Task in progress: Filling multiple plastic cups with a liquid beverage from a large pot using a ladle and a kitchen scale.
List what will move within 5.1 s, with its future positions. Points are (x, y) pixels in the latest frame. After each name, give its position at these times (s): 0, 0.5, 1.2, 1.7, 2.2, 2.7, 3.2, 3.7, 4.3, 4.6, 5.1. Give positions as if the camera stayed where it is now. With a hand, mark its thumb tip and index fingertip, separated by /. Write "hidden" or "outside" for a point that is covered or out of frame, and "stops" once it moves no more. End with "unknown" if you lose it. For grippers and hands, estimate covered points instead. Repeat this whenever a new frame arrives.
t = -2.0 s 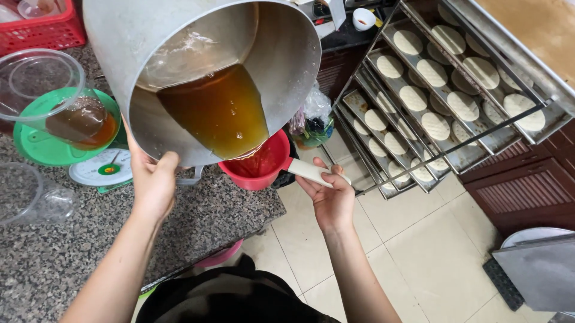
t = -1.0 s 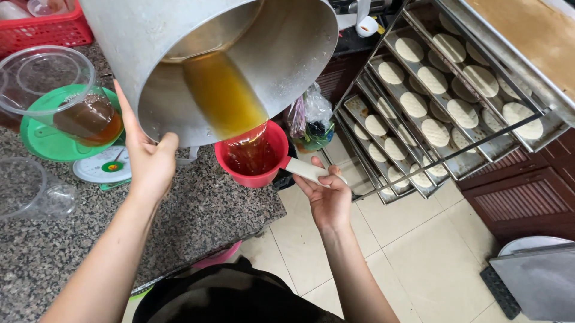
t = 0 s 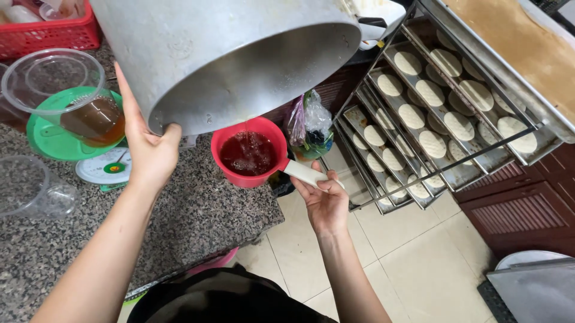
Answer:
large aluminum pot: (225, 52) (232, 47) (249, 71) (254, 142) (245, 163) (245, 170) stops
red ladle with white handle: (250, 153) (251, 151) (303, 183) (393, 176) (319, 95) (158, 41) (94, 29) (83, 32) (84, 44) (83, 49) (76, 51)
left hand: (172, 128)/(114, 68) (174, 122)/(115, 60) (205, 140)/(183, 99) (211, 189)/(220, 175) (203, 194)/(216, 193) (122, 230)/(132, 231) (88, 234)/(48, 219) (78, 226)/(58, 205) (75, 232)/(64, 206) (77, 239)/(63, 208) (79, 242)/(56, 210)
right hand: (321, 184)/(327, 171) (322, 184)/(328, 174) (370, 231)/(376, 221) (461, 251)/(469, 256) (420, 168)/(434, 171) (247, 104)/(264, 109) (172, 98)/(180, 86) (155, 89)/(163, 74) (152, 86)/(165, 71) (154, 82)/(168, 69) (150, 78)/(164, 65)

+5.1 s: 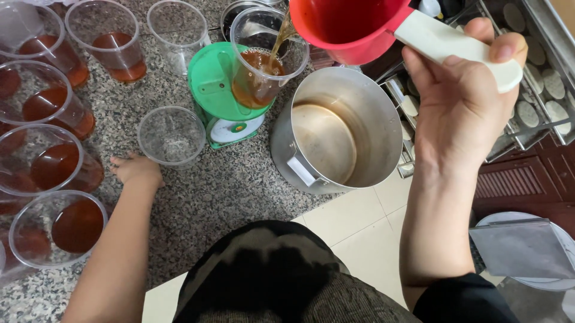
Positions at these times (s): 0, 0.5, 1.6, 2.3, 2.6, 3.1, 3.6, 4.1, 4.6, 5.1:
red ladle with white handle: (349, 16) (377, 18) (387, 77) (356, 104) (354, 104) (351, 104) (353, 100) (373, 83) (356, 82) (342, 72)
clear plastic cup: (266, 56) (266, 56) (273, 51) (338, 31) (364, 41) (361, 46) (302, 28) (117, 66) (117, 79) (116, 78)
left hand: (162, 186)/(134, 153) (148, 176)/(126, 149) (266, 107)/(208, 38) (329, 79)/outside (345, 88)/outside (331, 91)/outside (299, 65)/outside (150, 65)/(55, 52) (156, 85)/(79, 77) (183, 124)/(135, 126)
right hand: (455, 63)/(492, 57) (495, 71)/(513, 63) (469, 140)/(479, 140) (437, 157)/(444, 148) (434, 159)/(441, 149) (429, 158)/(437, 147) (437, 160)/(444, 151) (465, 158)/(470, 154) (454, 155)/(461, 155) (445, 145)/(451, 141)

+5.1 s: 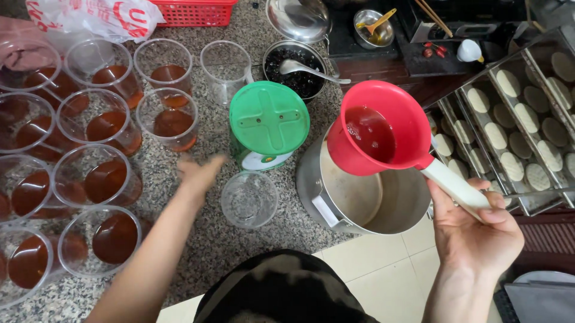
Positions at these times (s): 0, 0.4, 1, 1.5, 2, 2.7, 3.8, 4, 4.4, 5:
red ladle with white handle: (380, 127) (391, 130) (453, 80) (416, 58) (423, 55) (419, 67) (403, 76) stops
clear plastic cup: (249, 199) (248, 204) (292, 98) (309, 95) (312, 94) (302, 96) stops
left hand: (223, 158)/(181, 155) (224, 199)/(227, 173) (277, 82)/(275, 77) (290, 88)/(295, 85) (288, 94)/(293, 86) (260, 105)/(261, 85) (250, 110)/(249, 93) stops
right hand: (488, 214)/(495, 211) (497, 216)/(508, 212) (556, 182)/outside (493, 149)/(540, 147) (477, 145)/(523, 140) (476, 141)/(525, 137) (453, 136)/(500, 137) (451, 135)/(498, 137) (446, 134)/(494, 138) (442, 134)/(488, 141)

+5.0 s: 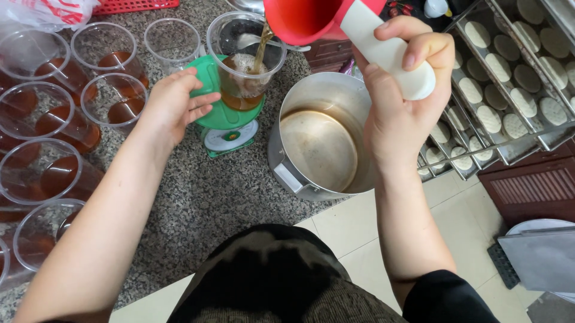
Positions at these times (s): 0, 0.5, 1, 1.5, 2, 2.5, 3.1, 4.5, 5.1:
red ladle with white handle: (315, 9) (313, 9) (310, 11) (314, 9) (364, 62) (340, 103) (336, 111) (338, 95) (315, 86)
clear plastic cup: (245, 59) (245, 59) (245, 59) (245, 59) (250, 61) (245, 52) (291, 68) (162, 115) (117, 158)
left hand: (197, 85)/(196, 70) (196, 84)/(195, 71) (199, 87)/(196, 73) (196, 83)/(196, 70) (221, 37)/(201, 24) (265, 89)/(212, 10) (292, 108)/(291, 13) (201, 137)/(109, 103) (150, 155)/(70, 165)
right hand: (368, 69)/(406, 66) (369, 69)/(409, 64) (364, 73)/(402, 66) (389, 65)/(428, 55) (450, 131)/(464, 129) (420, 162)/(432, 156) (411, 166)/(422, 157) (423, 158)/(434, 151) (406, 149)/(414, 149)

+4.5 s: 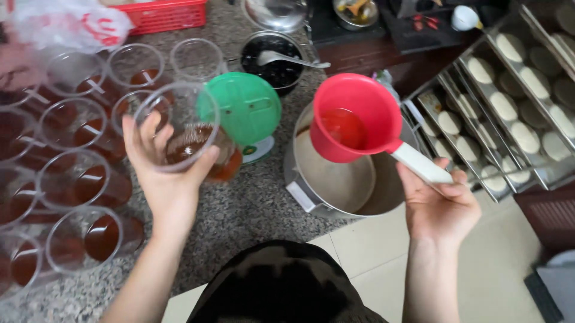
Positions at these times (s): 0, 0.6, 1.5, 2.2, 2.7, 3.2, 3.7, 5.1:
red ladle with white handle: (356, 118) (333, 108) (332, 100) (349, 102) (313, 103) (274, 103) (265, 106) (299, 63)
clear plastic cup: (182, 133) (138, 168) (142, 160) stops
clear plastic cup: (137, 69) (137, 69) (137, 69) (144, 46) (186, 11) (222, 27) (223, 36) (135, 49)
left hand: (216, 156)/(135, 122) (171, 167)/(100, 173) (160, 78)/(127, 54) (159, 61)/outside (194, 63)/outside (220, 78)/outside (211, 84)/outside (156, 64)/(99, 14)
right hand: (443, 189)/(456, 181) (425, 178)/(434, 178) (420, 169)/(429, 166) (431, 179)/(441, 174) (408, 162)/(419, 154) (371, 150)/(384, 139) (363, 150)/(374, 138) (394, 132)/(404, 123)

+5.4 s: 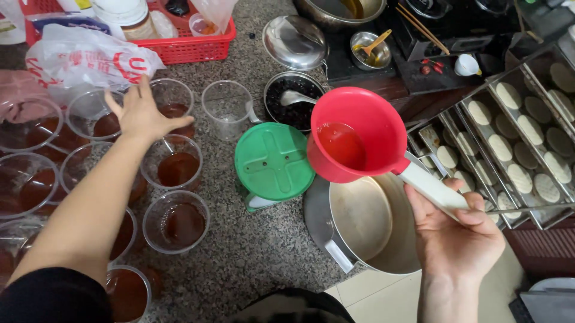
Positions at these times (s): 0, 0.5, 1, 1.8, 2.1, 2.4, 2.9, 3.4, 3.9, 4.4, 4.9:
red ladle with white handle: (357, 135) (327, 128) (243, 223) (212, 264) (185, 292) (166, 312) (168, 309) (206, 257) (244, 213) (251, 217) (254, 215)
clear plastic cup: (126, 293) (126, 293) (130, 287) outside outside outside outside outside (150, 292) (148, 298) (148, 298)
clear plastic cup: (120, 233) (120, 233) (120, 233) (120, 233) (120, 233) (120, 233) (120, 233) (120, 233) (120, 233) (120, 233) (105, 221)
left hand: (191, 124)/(139, 73) (133, 220)/(59, 186) (180, 298)/(93, 321) outside outside outside outside outside outside/(114, 309) (152, 256)/(71, 220) (140, 245)/(46, 206)
right hand: (464, 215)/(476, 209) (448, 192)/(457, 184) (373, 229)/(376, 222) (338, 255)/(339, 242) (312, 267)/(313, 253) (294, 276)/(294, 257) (294, 274)/(295, 257) (345, 250)/(343, 237) (384, 237)/(385, 227) (387, 249)/(390, 240) (383, 250)/(388, 238)

